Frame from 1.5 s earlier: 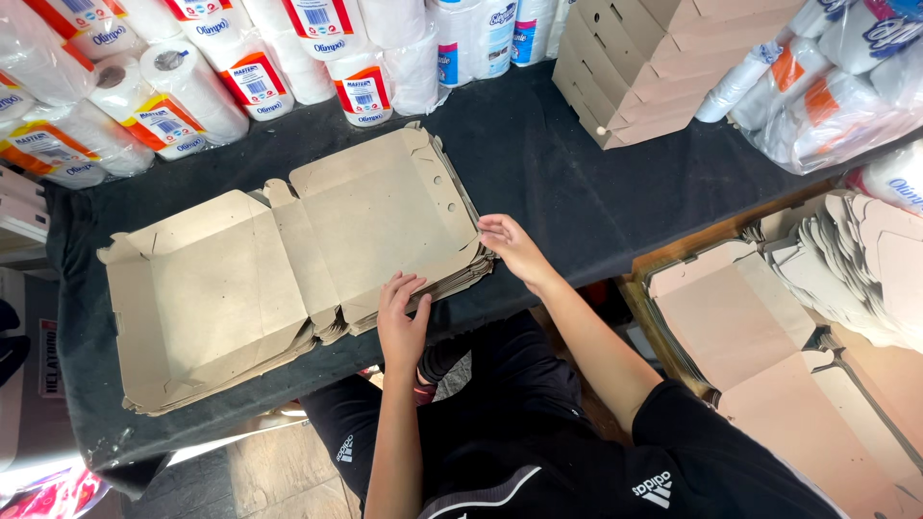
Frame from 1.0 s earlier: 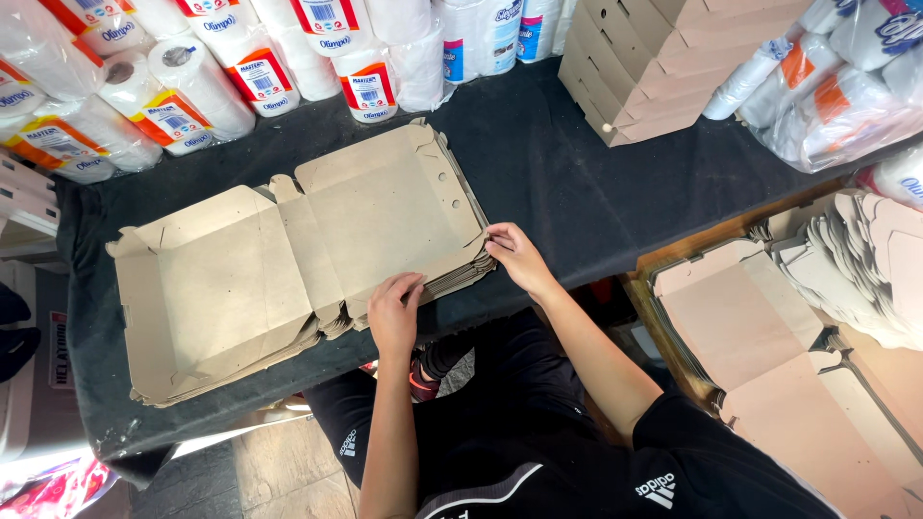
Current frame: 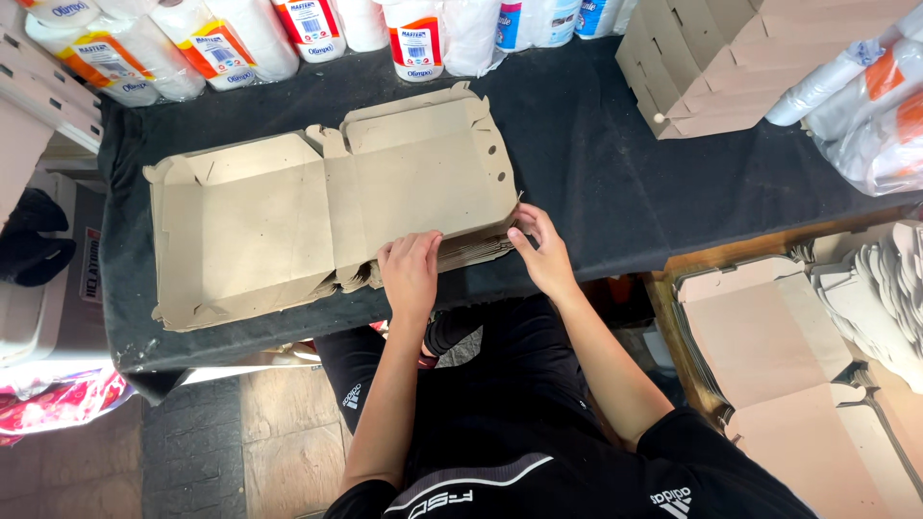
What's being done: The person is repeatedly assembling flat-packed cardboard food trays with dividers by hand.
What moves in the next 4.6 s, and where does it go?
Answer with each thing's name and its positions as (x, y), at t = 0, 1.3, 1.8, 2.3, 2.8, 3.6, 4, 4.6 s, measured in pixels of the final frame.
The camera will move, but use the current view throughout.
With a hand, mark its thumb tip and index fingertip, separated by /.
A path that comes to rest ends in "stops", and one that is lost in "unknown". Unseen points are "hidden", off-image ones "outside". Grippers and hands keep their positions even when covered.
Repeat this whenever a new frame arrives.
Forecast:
brown cardboard folding box: (335, 211) (342, 242) (329, 252) (305, 250) (295, 270) (274, 281) stops
left hand: (437, 238)/(438, 237) (452, 300)/(454, 297) (471, 305)/(467, 296) (471, 318)/(459, 287) (425, 336)/(397, 322) (362, 388)/(310, 377) (364, 384)/(313, 373) (383, 375)/(340, 361)
right hand: (507, 228)/(516, 204) (511, 259)/(520, 257) (502, 275)/(510, 272) (473, 292)/(476, 286) (471, 229)/(471, 214) (435, 196)/(435, 199) (414, 209)/(420, 213) (421, 230)/(421, 210)

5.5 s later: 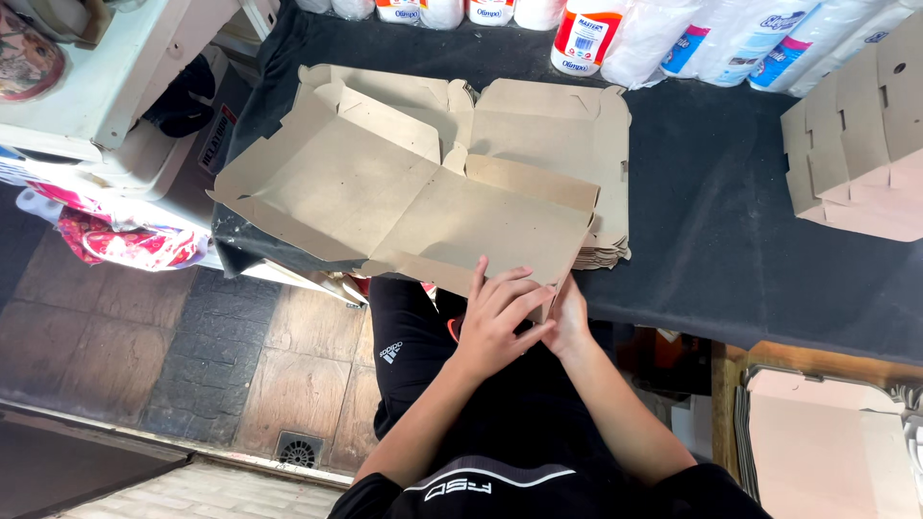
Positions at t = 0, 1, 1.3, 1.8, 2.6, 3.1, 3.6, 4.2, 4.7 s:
brown cardboard folding box: (410, 205) (448, 182) (448, 179) (470, 190) (496, 206) (484, 207) (465, 210) (458, 217) (456, 213)
left hand: (557, 317)/(554, 289) (428, 283)/(421, 251) (406, 263)/(413, 250) (448, 256)/(453, 249) (489, 257)/(497, 247) (463, 260)/(471, 255) (439, 276)/(444, 273) (457, 272)/(445, 255) (476, 266)/(452, 252)
right hand: (564, 258)/(542, 253) (569, 253)/(555, 261) (573, 254)/(570, 265) (560, 263)/(550, 247) (550, 242)/(529, 239) (586, 251)/(576, 236) (606, 238)/(605, 233) (603, 243)/(596, 243) (584, 243)/(587, 234)

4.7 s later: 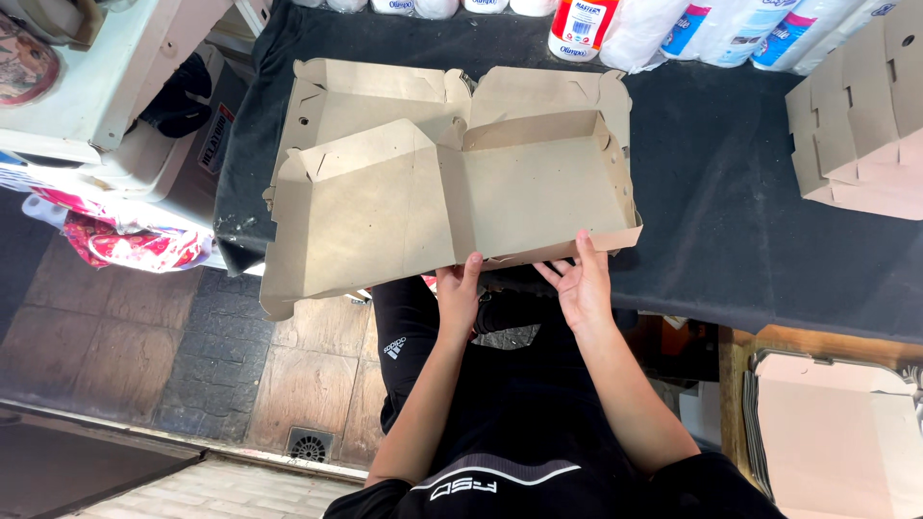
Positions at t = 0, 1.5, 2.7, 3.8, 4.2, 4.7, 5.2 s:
brown cardboard folding box: (454, 202) (468, 174) (454, 213) (474, 237) (478, 236) (482, 240) (484, 217)
left hand: (476, 255)/(452, 241) (468, 249)/(443, 221) (397, 256)/(402, 246) (409, 246)/(416, 255) (415, 244)/(419, 251) (417, 244)/(416, 245) (406, 231)/(404, 221)
right hand: (584, 228)/(588, 219) (561, 245)/(569, 231) (622, 195)/(607, 189) (542, 216)/(545, 200) (543, 209)/(550, 198) (552, 243)/(539, 218) (549, 243)/(541, 211)

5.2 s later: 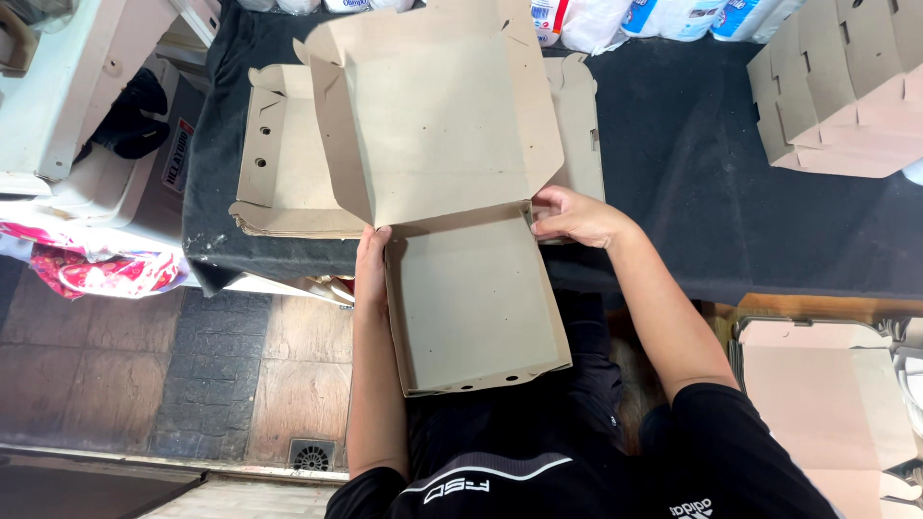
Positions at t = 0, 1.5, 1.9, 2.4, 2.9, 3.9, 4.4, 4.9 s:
brown cardboard folding box: (459, 216) (462, 207) (463, 197) (488, 157) (480, 164) (487, 186) (490, 205) (489, 204)
left hand: (382, 238)/(379, 227) (400, 218)/(377, 195) (351, 202)/(358, 171) (334, 125)/(307, 80) (348, 106)/(287, 64) (363, 100)/(356, 71) (380, 111)/(362, 64) (384, 113)/(395, 92)
right hand: (526, 237)/(515, 205) (556, 166)/(546, 152) (565, 142)/(569, 108) (594, 109)/(602, 57) (586, 90)/(618, 32) (609, 39)/(617, 18) (584, 70)/outside (590, 76)/(588, 47)

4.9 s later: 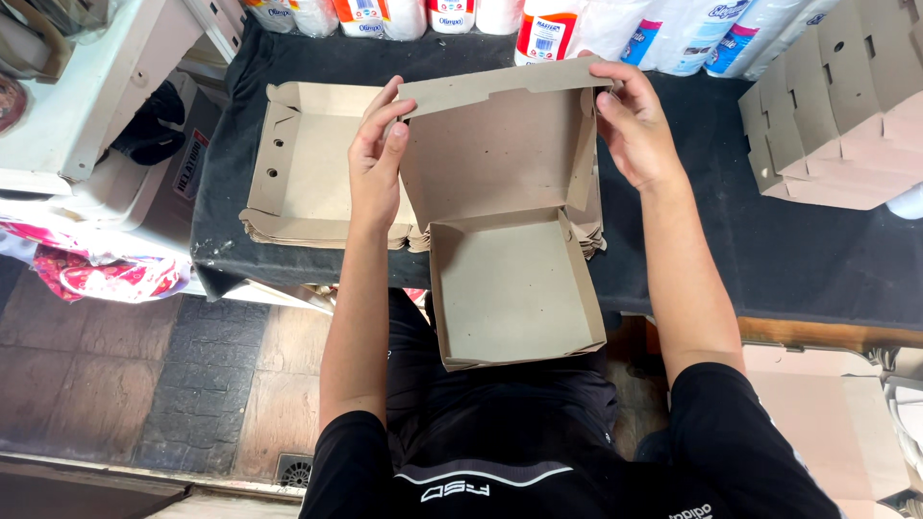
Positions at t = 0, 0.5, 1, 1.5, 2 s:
brown cardboard folding box: (498, 213) (499, 213) (501, 210) (505, 199) (519, 190)
left hand: (404, 124)/(414, 105) (404, 126)/(413, 102) (409, 154)/(400, 111) (422, 171)/(409, 124) (439, 191)/(424, 141)
right hand: (596, 98)/(595, 72) (609, 99)/(600, 77) (602, 112)/(601, 66) (590, 159)/(595, 102) (595, 168)/(612, 110)

